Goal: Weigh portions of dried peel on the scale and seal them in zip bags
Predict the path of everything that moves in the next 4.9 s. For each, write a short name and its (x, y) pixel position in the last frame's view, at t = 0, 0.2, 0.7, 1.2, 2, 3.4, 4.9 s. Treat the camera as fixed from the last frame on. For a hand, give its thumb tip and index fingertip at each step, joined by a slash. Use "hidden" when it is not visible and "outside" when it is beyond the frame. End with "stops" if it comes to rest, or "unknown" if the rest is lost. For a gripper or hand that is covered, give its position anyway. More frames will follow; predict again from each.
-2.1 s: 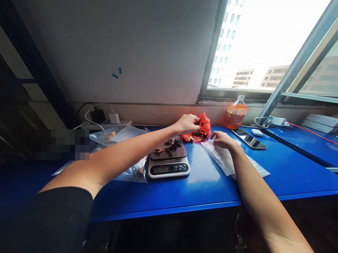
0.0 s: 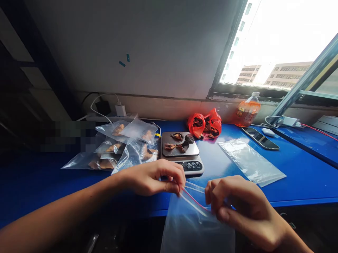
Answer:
clear zip bag with red seal: (196, 225) (208, 228) (190, 226) (188, 224) (191, 218) (190, 220) (179, 208)
curled dried peel piece: (183, 148) (183, 148) (184, 147) (188, 197) (192, 248) hidden hidden
left hand: (184, 196)/(178, 202) (182, 204)/(176, 209) (176, 192)/(177, 200) (176, 180)/(180, 186) (178, 178)/(179, 186) (178, 177)/(180, 184) (175, 156)/(170, 155)
right hand: (215, 210)/(221, 217) (209, 162)/(208, 165) (187, 143)/(183, 145) (198, 170)/(188, 170) (182, 134)/(182, 134) (174, 149)/(171, 148) (178, 158)/(176, 152)

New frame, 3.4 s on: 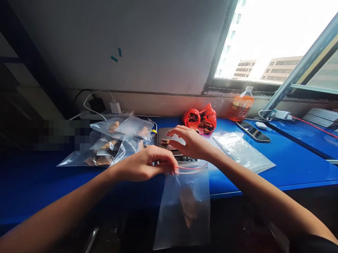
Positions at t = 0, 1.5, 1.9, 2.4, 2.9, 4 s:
clear zip bag with red seal: (184, 206) (174, 198) (170, 197) (160, 188) (157, 183) (128, 124)
left hand: (174, 170)/(176, 176) (171, 150)/(166, 149) (169, 148)/(169, 150) (164, 143)/(166, 149) (154, 136)/(155, 141) (145, 125)/(145, 122)
right hand: (170, 144)/(167, 143) (174, 152)/(171, 147) (174, 150)/(172, 143) (185, 155)/(185, 151) (201, 158)/(200, 153) unknown

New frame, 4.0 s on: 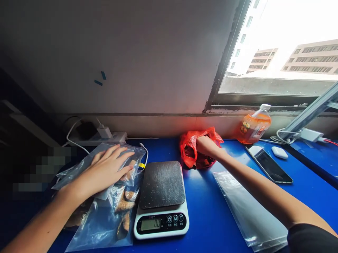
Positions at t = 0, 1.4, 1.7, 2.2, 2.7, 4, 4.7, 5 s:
pale curled dried peel piece: hidden hidden hidden (198, 138) (175, 171) (164, 176) stops
small dried peel fragment: hidden hidden hidden hidden hidden (186, 168) (179, 177) (158, 205)
left hand: (130, 163)/(134, 154) (177, 141)/(176, 145) (180, 148)/(179, 150) (151, 163)/(155, 162) (133, 180)/(140, 177) (132, 196)/(141, 194) (131, 195)/(139, 194) (156, 206)/(164, 197)

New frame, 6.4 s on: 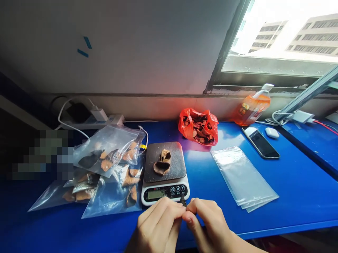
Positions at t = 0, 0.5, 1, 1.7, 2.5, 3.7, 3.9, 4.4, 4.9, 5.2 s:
clear zip bag with red seal: hidden hidden hidden hidden hidden (240, 182) (240, 182) (240, 182) (235, 176) (231, 176)
left hand: (177, 216)/(188, 225) (200, 129)/(200, 128) (206, 133)/(207, 134) (202, 129)/(202, 132) (204, 122)/(205, 124) (169, 159)/(173, 169) (169, 151)/(177, 156) (104, 205)/(113, 201) (127, 191)/(138, 190) (124, 192)/(137, 193)
right hand: (189, 217)/(192, 229) (209, 131)/(207, 134) (216, 135)/(215, 137) (224, 132)/(218, 130) (225, 132)/(220, 130) (220, 135)/(216, 134) (225, 131)/(222, 130) (231, 165)/(223, 156) (233, 157)/(228, 149) (233, 156)/(224, 151)

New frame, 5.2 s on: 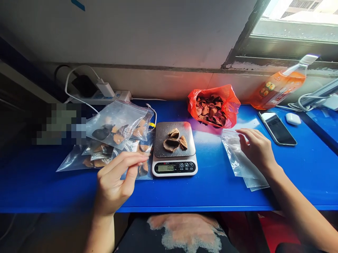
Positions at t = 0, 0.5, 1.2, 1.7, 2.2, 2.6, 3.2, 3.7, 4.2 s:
clear zip bag with red seal: (243, 156) (242, 161) (116, 226) (121, 200) (128, 210) (135, 206) (66, 153) (65, 154) (93, 159)
left hand: (135, 162)/(148, 163) (121, 175)/(134, 175) (149, 185)/(160, 186) (147, 187)/(141, 197) (121, 192)/(122, 196) (130, 179)/(129, 186) (95, 133)/(105, 110) (137, 161)/(125, 132) (138, 183)/(142, 157)
right hand: (243, 138)/(234, 133) (231, 135)/(230, 137) (167, 187)/(158, 195) (152, 189)/(149, 195) (148, 187)/(142, 195) (143, 177)/(138, 180) (149, 149)/(149, 152) (121, 166)/(119, 166) (137, 179)/(131, 164)

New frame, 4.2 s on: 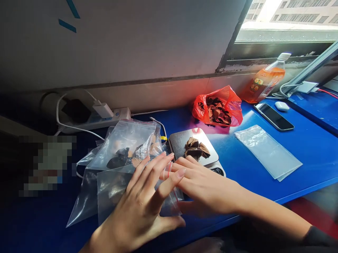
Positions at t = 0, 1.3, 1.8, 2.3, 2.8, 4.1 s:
clear zip bag with red seal: (132, 193) (133, 187) (134, 185) (133, 188) (128, 194) (224, 165)
large cupped dried peel piece: (193, 153) (192, 151) (189, 140) (151, 148) (158, 172) (239, 185)
pale curled dried peel piece: (192, 143) (190, 141) (191, 131) (151, 125) (146, 155) (221, 185)
brown dried peel wedge: (204, 150) hidden hidden (161, 164) hidden hidden
left hand: (176, 206)/(182, 175) (167, 191)/(169, 161) (167, 187)/(164, 156) (170, 184)/(134, 144) (165, 188)/(124, 150) (204, 135)/(193, 121)
right hand: (175, 203)/(164, 187) (196, 149)/(186, 139) (195, 137)/(186, 131) (154, 146)/(147, 123) (166, 177)/(156, 163) (255, 140)/(258, 124)

